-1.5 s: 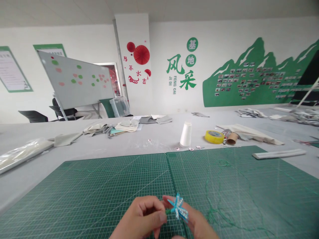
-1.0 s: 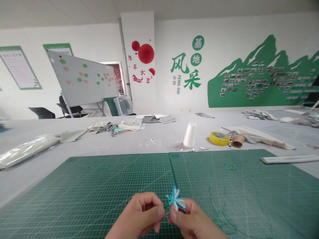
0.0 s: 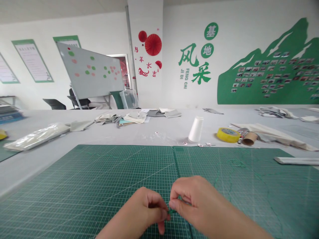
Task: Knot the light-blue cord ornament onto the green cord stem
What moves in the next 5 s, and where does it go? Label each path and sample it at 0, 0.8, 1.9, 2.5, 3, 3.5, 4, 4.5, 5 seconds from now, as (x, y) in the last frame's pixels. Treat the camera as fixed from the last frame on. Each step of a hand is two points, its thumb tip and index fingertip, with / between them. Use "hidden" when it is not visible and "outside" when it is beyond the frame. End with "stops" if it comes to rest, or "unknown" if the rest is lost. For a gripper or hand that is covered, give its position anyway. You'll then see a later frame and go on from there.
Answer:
light-blue cord flower ornament with green stem: (181, 201) (170, 175) (189, 227) (174, 193) (165, 173) (174, 184) (190, 236) (177, 203) (168, 180)
left hand: (165, 214)/(168, 225) (161, 185)/(157, 190) (165, 229)/(166, 227) (161, 201)/(160, 203) (157, 184)/(154, 189) (162, 195)/(160, 199) (165, 235)/(165, 237) (161, 209)/(163, 213) (159, 189)/(157, 195)
right hand: (175, 202)/(179, 213) (169, 195)/(173, 209) (171, 208)/(176, 215) (171, 204)/(175, 216) (171, 194)/(174, 210) (166, 196)/(175, 204) (166, 211)/(173, 216) (169, 205)/(171, 219) (175, 203)/(170, 217)

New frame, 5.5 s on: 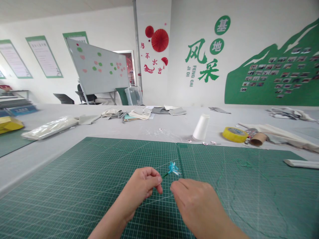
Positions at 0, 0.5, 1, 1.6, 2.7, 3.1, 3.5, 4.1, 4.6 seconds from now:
light-blue cord flower ornament with green stem: (172, 169) (174, 168) (185, 188) (189, 215) (177, 168) (180, 172) (186, 181) (192, 199) (195, 202)
left hand: (163, 178)/(161, 182) (165, 177)/(162, 182) (169, 195)/(167, 197) (167, 211)/(168, 212) (169, 177)/(164, 183) (171, 180)/(168, 185) (176, 188)/(173, 192) (176, 200)/(173, 204) (178, 201)/(176, 208)
right hand: (182, 190)/(178, 202) (177, 185)/(178, 198) (171, 189)/(178, 198) (172, 195)/(177, 204) (175, 182)/(175, 193) (173, 180)/(179, 196) (173, 184)/(181, 196) (172, 188)/(175, 196) (175, 189)/(178, 197)

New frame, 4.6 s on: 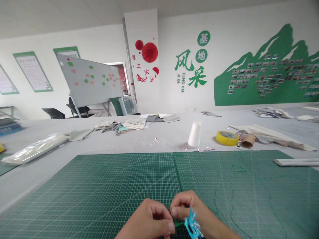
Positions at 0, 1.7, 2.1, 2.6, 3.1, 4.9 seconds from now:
light-blue cord flower ornament with green stem: (191, 224) (171, 185) (178, 193) (191, 221) (189, 227) hidden
left hand: (173, 226)/(172, 234) (162, 194)/(161, 202) (168, 199)/(165, 207) (171, 226)/(170, 237) (166, 229)/outside (167, 236)/outside
right hand: (169, 212)/(174, 219) (176, 208)/(175, 221) (168, 202)/(176, 217) (172, 209)/(176, 214) (174, 210)/(177, 216) (174, 222)/(178, 225)

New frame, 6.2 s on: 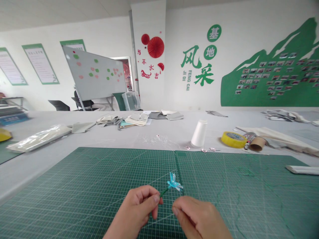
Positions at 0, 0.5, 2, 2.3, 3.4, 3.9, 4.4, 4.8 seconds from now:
light-blue cord flower ornament with green stem: (173, 184) (193, 229) (175, 188) (178, 192) (182, 221) (175, 190) (171, 184) (175, 186)
left hand: (162, 195)/(160, 204) (172, 231)/outside (162, 198)/(161, 208) (165, 201)/(164, 211) (159, 227)/outside (161, 197)/(160, 209) (160, 194)/(156, 203) (163, 196)/(160, 207)
right hand: (178, 207)/(176, 222) (173, 213)/(178, 224) unknown

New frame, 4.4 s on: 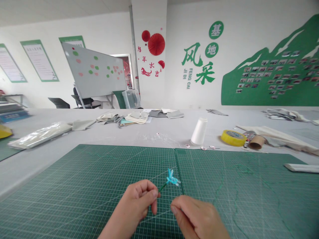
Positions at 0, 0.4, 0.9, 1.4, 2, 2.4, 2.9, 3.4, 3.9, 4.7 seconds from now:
light-blue cord flower ornament with green stem: (171, 179) (175, 182) (193, 231) (182, 205) (174, 183) (175, 181) (194, 230) (185, 207) (178, 191) (186, 206)
left hand: (160, 189)/(156, 197) (163, 190)/(160, 201) (167, 237)/outside unknown
right hand: (176, 206)/(174, 220) (173, 203)/(175, 219) (172, 214)/(174, 224) (175, 221)/(175, 229) (185, 210)/(180, 226) (178, 203)/(176, 217) (172, 216)/(174, 226) (174, 222)/(176, 232) (181, 211)/(178, 228) (171, 204)/(176, 220)

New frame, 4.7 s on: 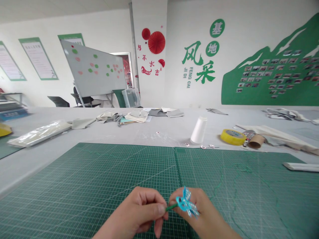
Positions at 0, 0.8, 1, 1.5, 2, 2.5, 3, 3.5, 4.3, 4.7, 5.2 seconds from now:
light-blue cord flower ornament with green stem: (184, 203) (194, 238) (187, 219) (174, 185) (178, 188) (194, 225) (200, 237) (188, 211) (175, 180) (179, 186) (202, 237)
left hand: (169, 206)/(167, 220) outside (160, 223)/(164, 238) (161, 193)/(160, 205) (166, 195)/(163, 210) (172, 231)/(172, 236) outside (161, 232)/outside (161, 192)/(158, 198) (165, 196)/(163, 203) outside
right hand: (170, 202)/(175, 218) (174, 213)/(177, 223) (173, 210)/(173, 223) (178, 208)/(176, 224) (169, 201)/(173, 218) (170, 214)/(174, 225) (172, 216)/(177, 222) (176, 214)/(176, 225) (177, 210)/(177, 225) (172, 205)/(179, 219) (172, 221)/(176, 229)

